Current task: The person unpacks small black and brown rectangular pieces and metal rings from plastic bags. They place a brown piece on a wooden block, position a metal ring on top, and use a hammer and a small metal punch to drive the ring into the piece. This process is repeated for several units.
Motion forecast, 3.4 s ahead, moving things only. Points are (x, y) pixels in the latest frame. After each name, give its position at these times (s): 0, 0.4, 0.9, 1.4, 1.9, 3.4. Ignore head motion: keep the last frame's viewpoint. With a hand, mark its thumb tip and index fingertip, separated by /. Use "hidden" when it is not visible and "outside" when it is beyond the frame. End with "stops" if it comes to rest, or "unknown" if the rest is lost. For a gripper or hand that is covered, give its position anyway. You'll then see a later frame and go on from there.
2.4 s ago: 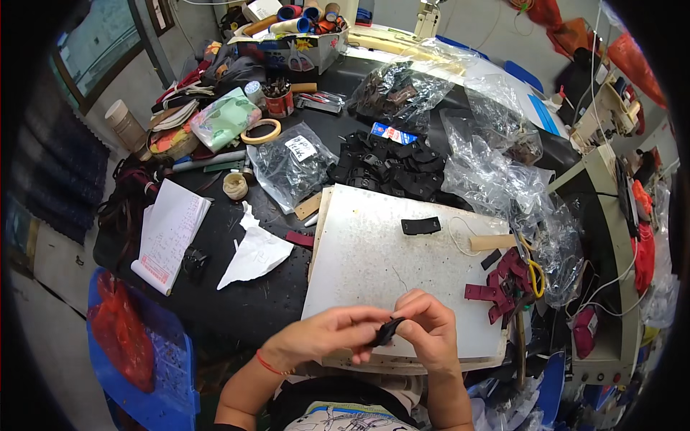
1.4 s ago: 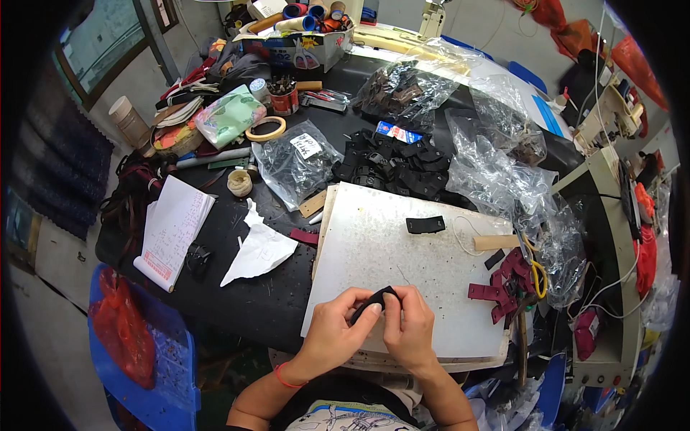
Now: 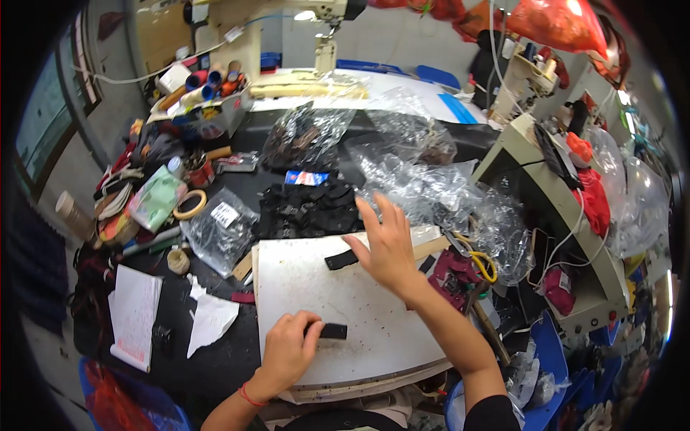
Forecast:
large clear plastic bag: (408, 185) (386, 158) (186, 75) (215, 126) (270, 137) (253, 170)
bunch of black strap pieces: (309, 210) (309, 210) (309, 210) (324, 208) (319, 204) (324, 208)
left hand: (318, 327)/(316, 323) (255, 226)/(256, 213) (140, 100)/(141, 80) (240, 174)/(219, 147) (269, 167)/(262, 148) (210, 159)/(234, 173)
right hand: (353, 233)/(361, 201) (454, 204)/(443, 207) (360, 234)/(363, 192) (281, 238)/(282, 209) (334, 194)/(323, 173) (287, 236)/(307, 190)

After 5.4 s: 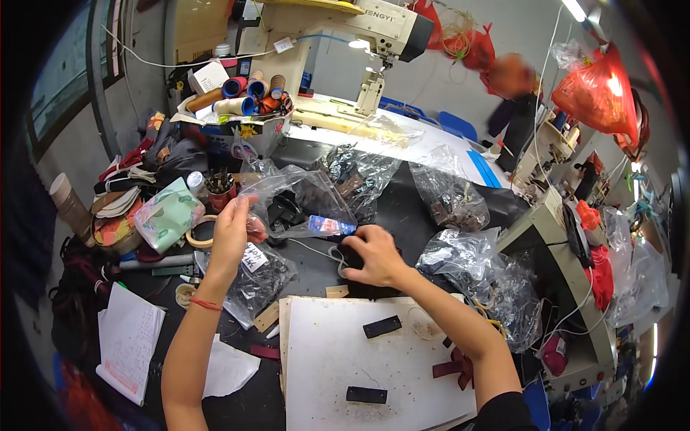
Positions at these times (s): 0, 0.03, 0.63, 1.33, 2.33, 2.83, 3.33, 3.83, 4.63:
large clear plastic bag: (293, 201) (292, 203) (300, 204) (293, 207) (283, 212) (278, 228) (278, 226) (273, 219) (290, 224)
bunch of black strap pieces: (370, 267) (369, 268) (363, 263) (317, 222) (306, 237) (288, 230) (290, 234) (298, 239) (310, 247)
left hand: (242, 195)/(258, 199) (243, 196)/(259, 200) (277, 223)/(267, 204) (280, 222)/(275, 205) (284, 247)/(290, 239) (270, 256)/(267, 198) (281, 255)/(270, 199) (285, 267)/(291, 207) (289, 261)/(289, 200)
right hand: (344, 277)/(343, 246) (348, 277)/(350, 242) (360, 287)/(360, 258) (302, 192)/(303, 189) (372, 254)/(366, 249) (315, 217)/(313, 206) (329, 288)/(331, 265) (320, 253)/(319, 228) (372, 278)/(373, 266)

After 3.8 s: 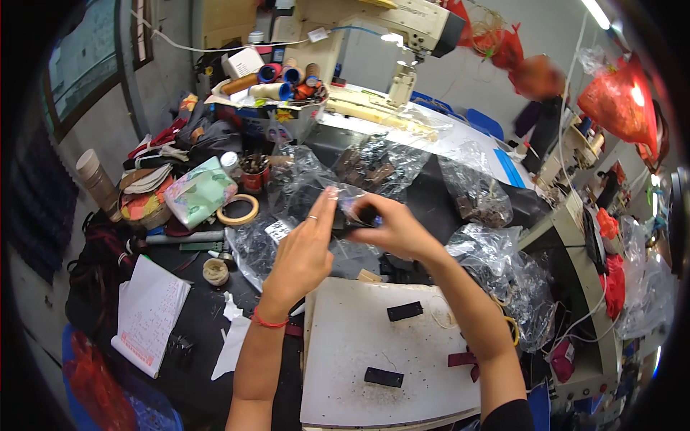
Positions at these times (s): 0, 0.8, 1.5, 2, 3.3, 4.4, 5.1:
black rectangular strap piece: (384, 377) (384, 377) (384, 377) (384, 377) (384, 377) (379, 332) hidden
large clear plastic bag: (315, 199) (330, 205) (320, 208) (330, 207) (320, 207) (321, 207) (358, 162)
bunch of black strap pieces: (336, 220) (348, 228) (346, 228) (343, 232) (347, 235) (350, 232) (347, 194)
left hand: (322, 245)/(333, 188) (326, 240)/(331, 182) (321, 244)/(331, 183) (326, 244)/(333, 185) (323, 243)/(327, 185) (322, 240)/(325, 183) (308, 94)/(302, 55)
right hand: (356, 235)/(356, 211) (400, 266)/(402, 254) (338, 192)/(346, 193) (374, 274)/(383, 255) (408, 324)/(405, 301) (381, 331)/(376, 321) (451, 116)/(448, 115)

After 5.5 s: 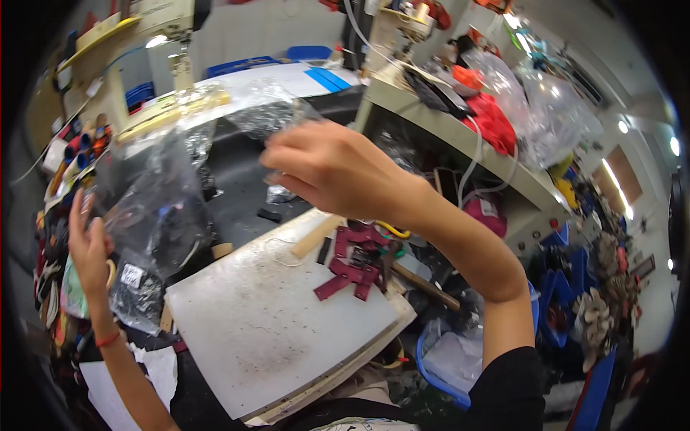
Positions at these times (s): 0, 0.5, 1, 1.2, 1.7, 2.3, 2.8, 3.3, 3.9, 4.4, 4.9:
narrow clear plastic bag: hidden (392, 186) (353, 172) (322, 197) (249, 270) (232, 270) (239, 296) (258, 268) (254, 298) (252, 294) (245, 284)
bunch of maroon strap pieces: (356, 262) (356, 262) (356, 262) (356, 262) (356, 262) (349, 247) (357, 231) (257, 311) (222, 283) (222, 283) (229, 291)
left hand: (97, 218)/(85, 192) (348, 286)/(348, 263) (288, 196)/(242, 183) (245, 199)/(250, 191) (231, 255)/(227, 240) (197, 304)/(201, 294) (267, 399)/(260, 368) (233, 305)/(236, 290) (238, 329)/(239, 321) (233, 322)/(227, 308) (218, 333)/(215, 312)
right hand: (287, 178)/(290, 168) (433, 209)/(433, 210) (448, 222)/(443, 219) (418, 206)/(414, 199) (275, 206)/(282, 153) (325, 273)/(329, 247) (345, 206)/(350, 195) (247, 304)/(242, 282) (340, 259)/(346, 237) (316, 258)/(307, 245) (300, 261)/(299, 243)

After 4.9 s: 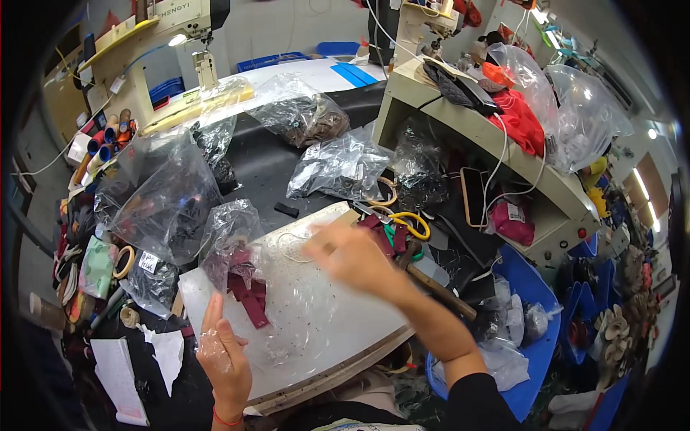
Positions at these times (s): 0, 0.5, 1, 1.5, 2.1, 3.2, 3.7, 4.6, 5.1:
narrow clear plastic bag: (250, 275) (264, 276) (247, 280) (250, 280) (210, 300) (217, 265) (215, 286) (254, 321) (223, 331)
bunch of maroon strap pieces: (239, 280) (256, 282) (249, 286) (256, 286) (231, 287) hidden (225, 256) (278, 326) (264, 331)
left hand: (222, 320)/(223, 299) (243, 318)/(242, 299) (228, 308)/(228, 288) (220, 304)/(224, 286) (175, 233)/(198, 246) (212, 261)/(207, 253) (228, 275)/(230, 265) (243, 283)/(266, 295) (226, 271)/(215, 259)
right hand: (314, 256)/(316, 237) (387, 248)/(377, 232) (338, 272)/(327, 263) (410, 232)/(411, 224) (281, 338)/(252, 302) (292, 238)/(271, 238) (256, 286)/(237, 267) (269, 296)/(265, 277) (246, 252)/(253, 250)

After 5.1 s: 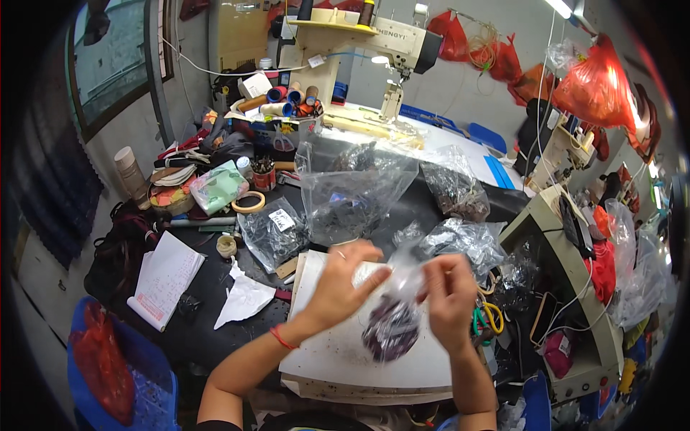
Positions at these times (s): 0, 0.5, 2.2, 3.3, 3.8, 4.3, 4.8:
large clear plastic bag: (350, 199) (350, 204) (304, 273) (347, 316) (340, 339) (352, 311) (360, 365)
bunch of black strap pieces: (345, 219) (345, 219) (322, 286) (346, 323) (339, 337) (326, 289) hidden
narrow clear plastic bag: (395, 310) (356, 150) hidden hidden hidden hidden hidden
bunch of maroon strap pieces: (390, 329) (340, 164) hidden hidden hidden hidden hidden
left hand: (386, 273)/(376, 259) (324, 192)/(321, 186) (318, 241)/(336, 249) (340, 327)/(345, 301) (327, 360)/(357, 302) (341, 368)/(358, 320) (362, 383)/(392, 348)
right hand: (430, 269)/(433, 270) (391, 119)/(401, 123) (408, 328)/(398, 307) (408, 299)/(411, 294) (421, 270)/(417, 269) (407, 293)/(377, 288) (376, 394)/(392, 338)

